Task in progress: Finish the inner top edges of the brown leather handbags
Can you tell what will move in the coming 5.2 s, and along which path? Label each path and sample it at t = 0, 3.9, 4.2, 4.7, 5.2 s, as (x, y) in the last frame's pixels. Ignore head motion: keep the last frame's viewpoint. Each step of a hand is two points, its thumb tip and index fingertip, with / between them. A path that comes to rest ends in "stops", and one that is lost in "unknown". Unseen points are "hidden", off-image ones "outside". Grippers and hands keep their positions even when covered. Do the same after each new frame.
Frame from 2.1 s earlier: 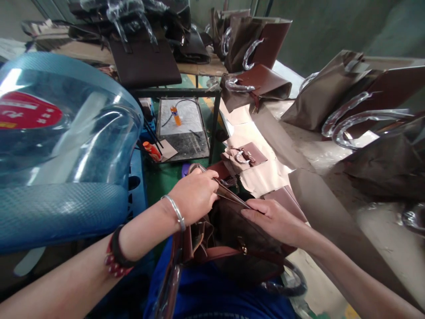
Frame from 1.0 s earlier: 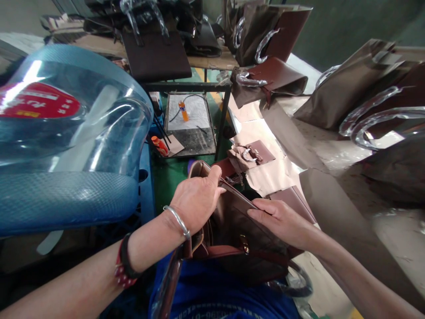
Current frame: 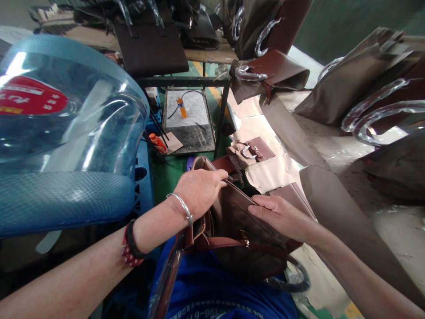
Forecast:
brown leather handbag with taupe lining: (232, 227) hidden (230, 242) (240, 233) (245, 217)

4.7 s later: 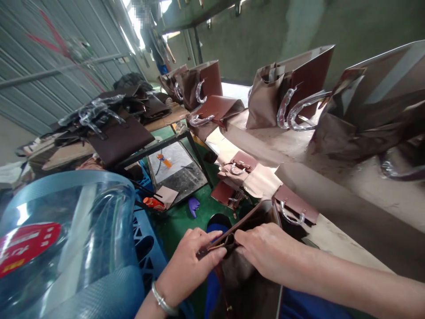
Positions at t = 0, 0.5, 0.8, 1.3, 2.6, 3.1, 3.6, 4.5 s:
brown leather handbag with taupe lining: (244, 270) (243, 250) (235, 246) (229, 252) (230, 242) (228, 240) (229, 237) (233, 247)
left hand: (222, 253)/(224, 236) (216, 226)/(220, 220) (211, 221)/(216, 216) (209, 229)/(215, 236) (215, 223)/(218, 216) (213, 227)/(218, 217) (220, 217)/(223, 211) (221, 214)/(227, 214)
right hand: (242, 247)/(244, 251) (267, 213)/(258, 216) (229, 218)/(233, 211) (231, 224)/(234, 235) (229, 207)/(237, 214) (227, 208)/(229, 200) (226, 205)/(233, 208) (233, 210)/(239, 214)

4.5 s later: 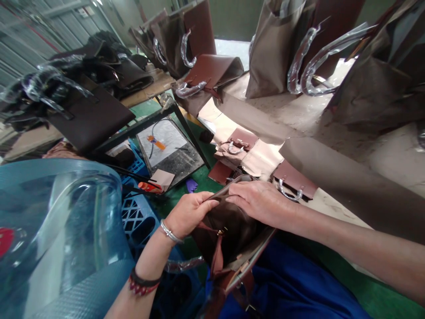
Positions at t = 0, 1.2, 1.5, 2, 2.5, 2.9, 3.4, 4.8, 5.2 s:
left hand: (217, 203)/(223, 201) (223, 208)/(228, 201) (221, 208)/(227, 202) (221, 208)/(226, 204) (222, 207)/(228, 202) (221, 207)/(226, 203) (221, 206)/(223, 210) (231, 200)/(227, 205) (234, 204)/(230, 208)
right hand: (230, 197)/(237, 201) (229, 195)/(239, 196) (228, 193)/(239, 192) (236, 191)/(240, 190) (236, 188)/(229, 186) (235, 188)/(230, 189) (234, 189)/(236, 194) (243, 192)/(247, 190) (240, 189)/(249, 188)

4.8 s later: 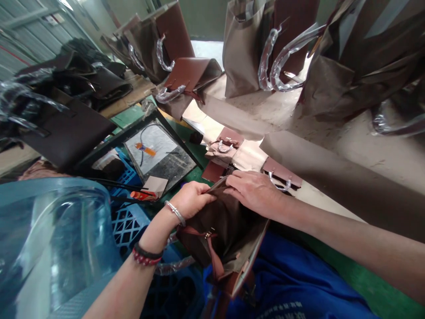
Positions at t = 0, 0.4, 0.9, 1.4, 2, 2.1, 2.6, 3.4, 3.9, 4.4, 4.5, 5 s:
brown leather handbag with taupe lining: (224, 235) (221, 233) (220, 234) (221, 236) (225, 243) (222, 242) (212, 256) (231, 271) (217, 276) (212, 285) (209, 287) (239, 271)
left hand: (215, 199)/(212, 205) (217, 203)/(215, 207) (218, 205)/(216, 210) (214, 209)/(212, 215) (219, 199)/(228, 194) (217, 197)/(225, 194) (197, 203)/(205, 192) (197, 257)/(215, 238) (190, 259)/(208, 238) (185, 243)/(194, 235) (184, 245)/(193, 241) (203, 247)/(218, 236)
right hand: (225, 190)/(230, 188) (223, 188)/(232, 186) (222, 187)/(230, 185) (218, 189)/(223, 185) (220, 189)/(226, 191) (226, 192)/(226, 184) (237, 270)/(256, 266) (239, 233)/(258, 224) (215, 220)/(206, 213) (213, 245)/(206, 232) (246, 286)/(245, 265) (237, 235)/(232, 234)

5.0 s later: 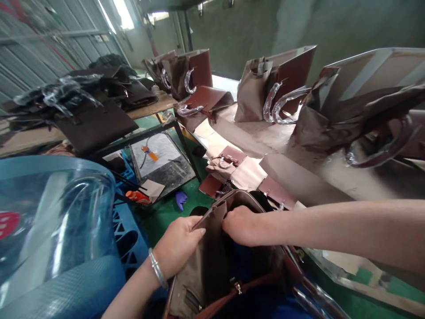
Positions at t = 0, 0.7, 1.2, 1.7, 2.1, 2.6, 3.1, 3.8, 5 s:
brown leather handbag with taupe lining: (234, 264) (230, 266) (237, 257) (235, 257) (231, 261) (228, 262) (227, 263) (233, 261) (242, 259)
left hand: (208, 233)/(219, 228) (209, 232)/(221, 228) (208, 229)/(218, 223) (209, 229)/(220, 222) (208, 229)/(218, 220) (213, 230)/(220, 223) (216, 231)/(222, 224) (223, 218)/(221, 213) (210, 215)/(217, 214)
right hand: (233, 235)/(228, 235) (217, 249)/(232, 250) (224, 213)/(231, 210) (220, 214)/(224, 211) (217, 211)/(223, 208) (216, 208)/(223, 205) (216, 208)/(224, 203) (215, 206)/(221, 209) (227, 209)/(225, 203)

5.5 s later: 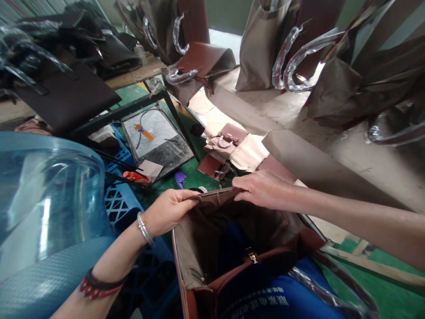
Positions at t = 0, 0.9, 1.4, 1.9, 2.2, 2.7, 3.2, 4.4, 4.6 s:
brown leather handbag with taupe lining: (240, 245) (239, 242) (236, 241) (233, 243) (232, 242) (237, 234) (242, 239) (237, 223) (232, 219)
left hand: (203, 201)/(210, 198) (203, 200)/(213, 198) (203, 201)/(215, 198) (204, 202)/(214, 197) (206, 201)/(215, 196) (211, 198)/(213, 193) (208, 194)/(205, 204) (211, 189)/(213, 193) (209, 187)/(212, 192)
right hand: (238, 197)/(243, 193) (223, 195)/(220, 191) (217, 191)/(222, 191) (216, 188)/(221, 188) (217, 186)/(216, 180) (217, 187)/(219, 191) (231, 193)/(225, 177) (223, 185)/(221, 180) (219, 181)/(227, 185)

